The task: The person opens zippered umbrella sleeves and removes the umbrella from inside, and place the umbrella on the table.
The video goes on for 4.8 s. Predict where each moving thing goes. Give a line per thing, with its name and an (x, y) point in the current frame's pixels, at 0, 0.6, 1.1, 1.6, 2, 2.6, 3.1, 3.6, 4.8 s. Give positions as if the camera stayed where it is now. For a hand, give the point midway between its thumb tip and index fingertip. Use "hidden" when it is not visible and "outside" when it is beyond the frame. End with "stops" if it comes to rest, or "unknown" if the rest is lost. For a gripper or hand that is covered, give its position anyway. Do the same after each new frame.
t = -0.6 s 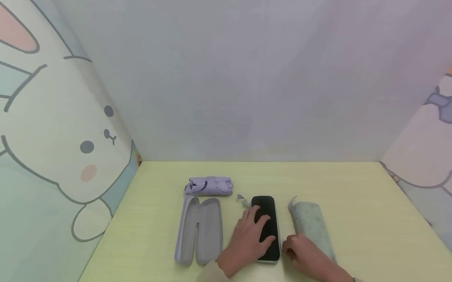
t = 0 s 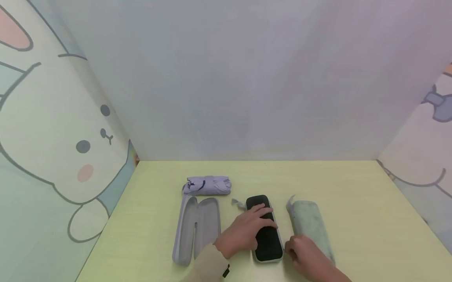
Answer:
right hand: (290, 259) (295, 257) (296, 260) (292, 268) (289, 270) (288, 267) (285, 261) (282, 260) (259, 260)

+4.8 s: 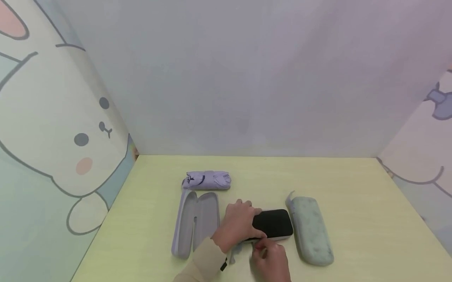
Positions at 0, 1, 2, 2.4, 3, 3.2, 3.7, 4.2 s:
black zippered umbrella case: (263, 225) (268, 232) (255, 234) (255, 234) (256, 234) (256, 233) (258, 236) (255, 235)
black folded umbrella: hidden hidden (266, 226) (266, 227) (265, 225) (267, 224) (277, 210) (273, 191)
left hand: (264, 228) (266, 233) (242, 237) (241, 237) (241, 230) (240, 231) (239, 234) (234, 233)
right hand: (257, 255) (280, 238) (270, 238) (270, 236) (269, 235) (269, 233) (278, 214) (277, 195)

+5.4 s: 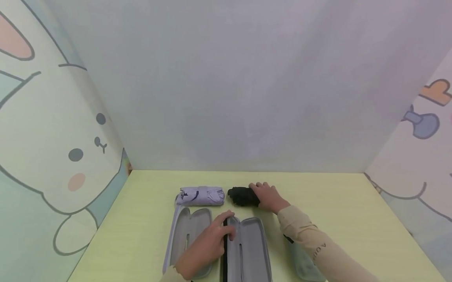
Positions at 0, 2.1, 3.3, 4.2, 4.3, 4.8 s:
left hand: (226, 244) outside outside (335, 281) stops
right hand: (255, 198) (291, 216) (284, 218) (279, 218) stops

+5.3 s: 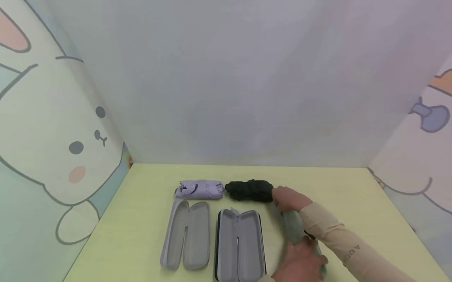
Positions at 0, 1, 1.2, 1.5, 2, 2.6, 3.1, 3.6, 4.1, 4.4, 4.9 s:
left hand: (331, 278) (328, 276) (325, 275) (321, 271) (315, 275) (316, 277) (315, 277) (320, 268) (317, 249) stops
right hand: (281, 206) (300, 210) (302, 211) (302, 211) (309, 213) (316, 219) (322, 235) (322, 239) (323, 242) (325, 251) (330, 272)

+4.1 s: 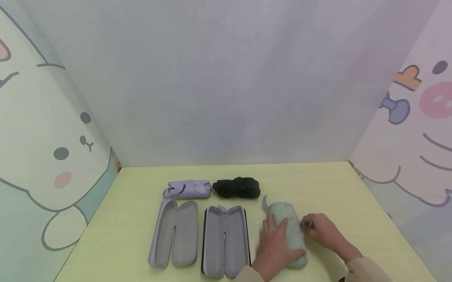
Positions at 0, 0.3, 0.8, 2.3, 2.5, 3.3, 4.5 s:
pale green zippered umbrella case: (287, 234) (287, 234) (287, 234) (287, 234) (287, 234) (291, 244) (295, 242)
left hand: (299, 238) (298, 237) (298, 237) (295, 240) (298, 246) (298, 251) (300, 245)
right hand: (306, 232) (308, 240) (312, 259) (314, 274) unknown

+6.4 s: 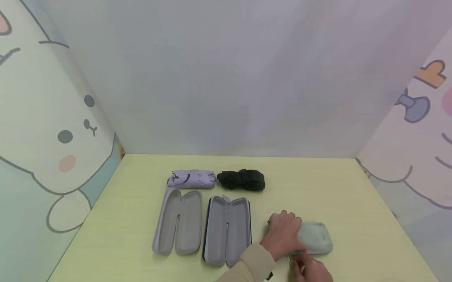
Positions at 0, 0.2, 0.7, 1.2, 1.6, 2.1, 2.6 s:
pale green zippered umbrella case: (300, 237) (300, 237) (303, 239) (306, 245) (293, 243) (286, 241) (278, 240)
mint green folded umbrella: hidden hidden hidden (299, 234) (296, 232) (293, 234) (294, 225)
left hand: (304, 244) (303, 244) (309, 243) (314, 258) (297, 258) (264, 240) (264, 234)

